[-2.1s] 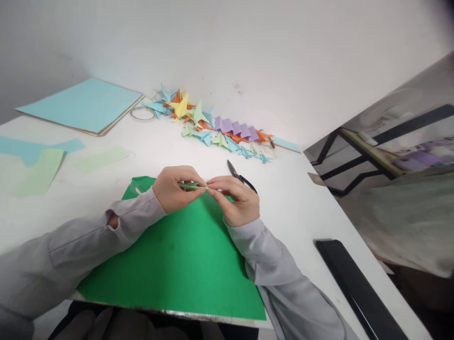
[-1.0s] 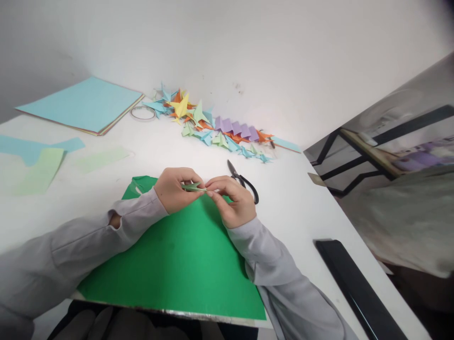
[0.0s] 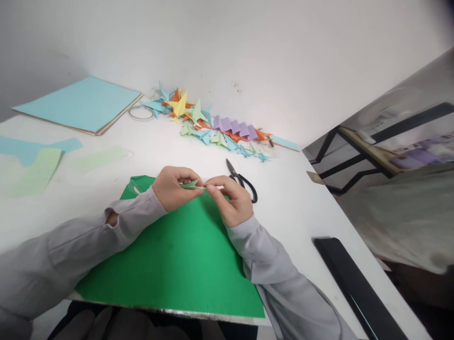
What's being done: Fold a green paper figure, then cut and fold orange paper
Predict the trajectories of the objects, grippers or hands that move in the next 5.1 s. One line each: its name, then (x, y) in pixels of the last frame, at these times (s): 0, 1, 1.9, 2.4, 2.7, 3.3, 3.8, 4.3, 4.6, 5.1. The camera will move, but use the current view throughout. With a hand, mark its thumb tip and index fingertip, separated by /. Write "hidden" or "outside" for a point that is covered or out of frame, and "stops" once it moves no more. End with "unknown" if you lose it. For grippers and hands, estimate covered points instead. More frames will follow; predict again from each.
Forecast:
small light green paper figure: (194, 186) (197, 190) (194, 190) (196, 187) (195, 183) (195, 180) (199, 178) (205, 179) (204, 167) (210, 172)
left hand: (203, 190)/(202, 189) (202, 194)/(201, 192) (199, 192)/(200, 193) (199, 191)/(198, 189) (198, 187)/(197, 185) (204, 187)/(197, 180) (206, 194)/(202, 171) (208, 184)/(200, 180) (211, 179)/(206, 173) (219, 181)/(210, 180)
right hand: (210, 186)/(205, 188) (214, 177)/(211, 185) (201, 193)/(201, 190) (205, 194)/(205, 188) (211, 188)/(210, 183) (210, 183)/(210, 181) (206, 182)/(206, 181) (211, 181)/(211, 177) (210, 181)/(208, 181) (212, 179)/(212, 179)

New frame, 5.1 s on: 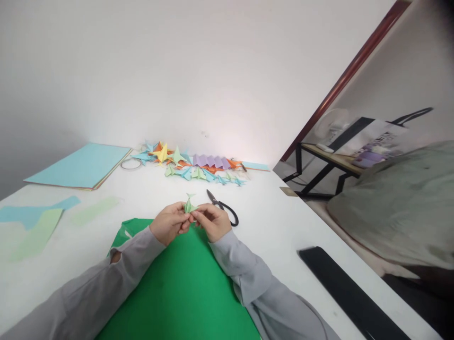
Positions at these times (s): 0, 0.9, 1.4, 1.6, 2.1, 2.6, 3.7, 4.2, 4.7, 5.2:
small light green paper figure: (189, 207) (190, 210) (189, 213) (186, 213) (165, 198) (162, 199) (166, 196) (172, 195) stops
black scissors: (221, 206) (221, 206) (221, 206) (221, 206) (216, 206) (203, 207) (196, 233) (197, 233) stops
left hand: (195, 213)/(190, 214) (191, 216)/(191, 215) (193, 217)/(194, 211) (194, 214)/(191, 216) (171, 200)/(173, 199) (168, 199)/(169, 201) (174, 199)/(173, 201) (180, 197)/(180, 200) stops
right hand: (192, 212)/(193, 213) (198, 217)/(189, 218) (197, 218)/(191, 216) (194, 221)/(189, 222) (219, 211)/(220, 205) (201, 210)/(201, 205) (196, 217)/(179, 226) unknown

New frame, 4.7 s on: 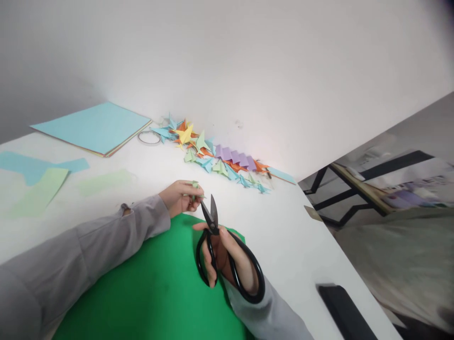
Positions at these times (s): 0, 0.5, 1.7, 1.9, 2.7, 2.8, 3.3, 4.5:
small light green paper figure: (195, 187) (195, 189) (197, 190) (196, 188) (188, 194) stops
left hand: (205, 195)/(201, 197) (205, 194)/(201, 197) (207, 197)/(203, 198) (207, 199)/(203, 200) (195, 208)/(193, 205) stops
right hand: (218, 226)/(192, 225) (220, 223)/(195, 223) (222, 222)/(196, 223) (220, 223)/(195, 223) (213, 226)/(193, 235) (212, 226)/(193, 236) (211, 226)/(195, 240) (207, 231)/(196, 245)

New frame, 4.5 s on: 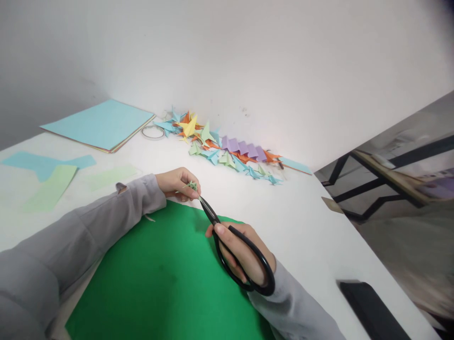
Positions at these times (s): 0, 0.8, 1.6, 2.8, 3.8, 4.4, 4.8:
small light green paper figure: (193, 186) (210, 185) (205, 181) stops
black scissors: (228, 242) (242, 221) (231, 233) (227, 240) (231, 235) stops
left hand: (200, 199)/(197, 197) (214, 184)/(223, 187) (210, 178)/(216, 183) (211, 192)/(211, 193) (209, 184)/(208, 188) (209, 190)/(204, 193) (208, 190)/(207, 189)
right hand: (214, 221)/(203, 236) (234, 206)/(221, 206) (246, 208)/(205, 216) (230, 213)/(197, 219) (229, 212)/(202, 217) (228, 210)/(201, 217) (223, 212)/(202, 219)

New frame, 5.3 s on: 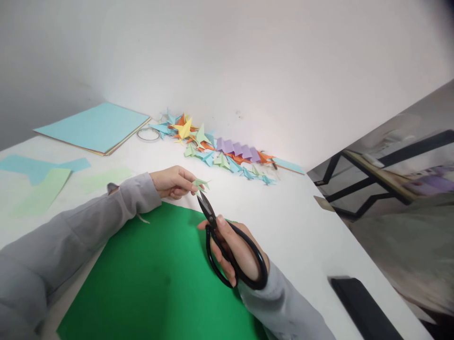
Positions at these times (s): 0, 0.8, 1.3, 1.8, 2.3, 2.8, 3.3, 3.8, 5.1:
small light green paper figure: (199, 184) (198, 186) (198, 185) (199, 186) (199, 185) (200, 185) (199, 185) (200, 185) (194, 169)
black scissors: (223, 238) (224, 241) (224, 241) (225, 242) (225, 242) (225, 243) (225, 243) (225, 242) (236, 222)
left hand: (199, 193)/(201, 191) (197, 195)/(200, 193) (197, 195)/(200, 193) (198, 195)/(200, 193) (198, 195)/(200, 193) (198, 194)/(200, 192) (198, 194)/(201, 192) (199, 194)/(199, 192) (196, 176)/(199, 175)
right hand: (214, 214)/(195, 223) (216, 214)/(194, 227) (217, 214)/(195, 229) (217, 214)/(195, 230) (217, 213)/(194, 230) (217, 214)/(195, 230) (216, 215)/(196, 232) (214, 215)/(196, 233) (220, 207)/(222, 206)

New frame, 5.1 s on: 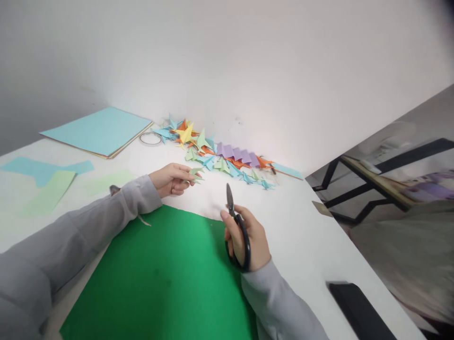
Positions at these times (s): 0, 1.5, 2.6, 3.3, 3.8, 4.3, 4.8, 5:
small light green paper figure: (195, 173) (196, 209) (194, 207) (195, 206) (194, 204) stops
black scissors: (236, 226) (240, 209) stops
left hand: (197, 180)/(200, 179) (210, 219)/(207, 207) (214, 216)/(208, 207) (211, 217)/(207, 204) (208, 215)/(207, 203) stops
right hand: (220, 210)/(221, 209) (205, 206)/(204, 209) (203, 213)/(200, 213) (206, 209)/(206, 215) (206, 210)/(206, 214) (209, 213)/(203, 216) stops

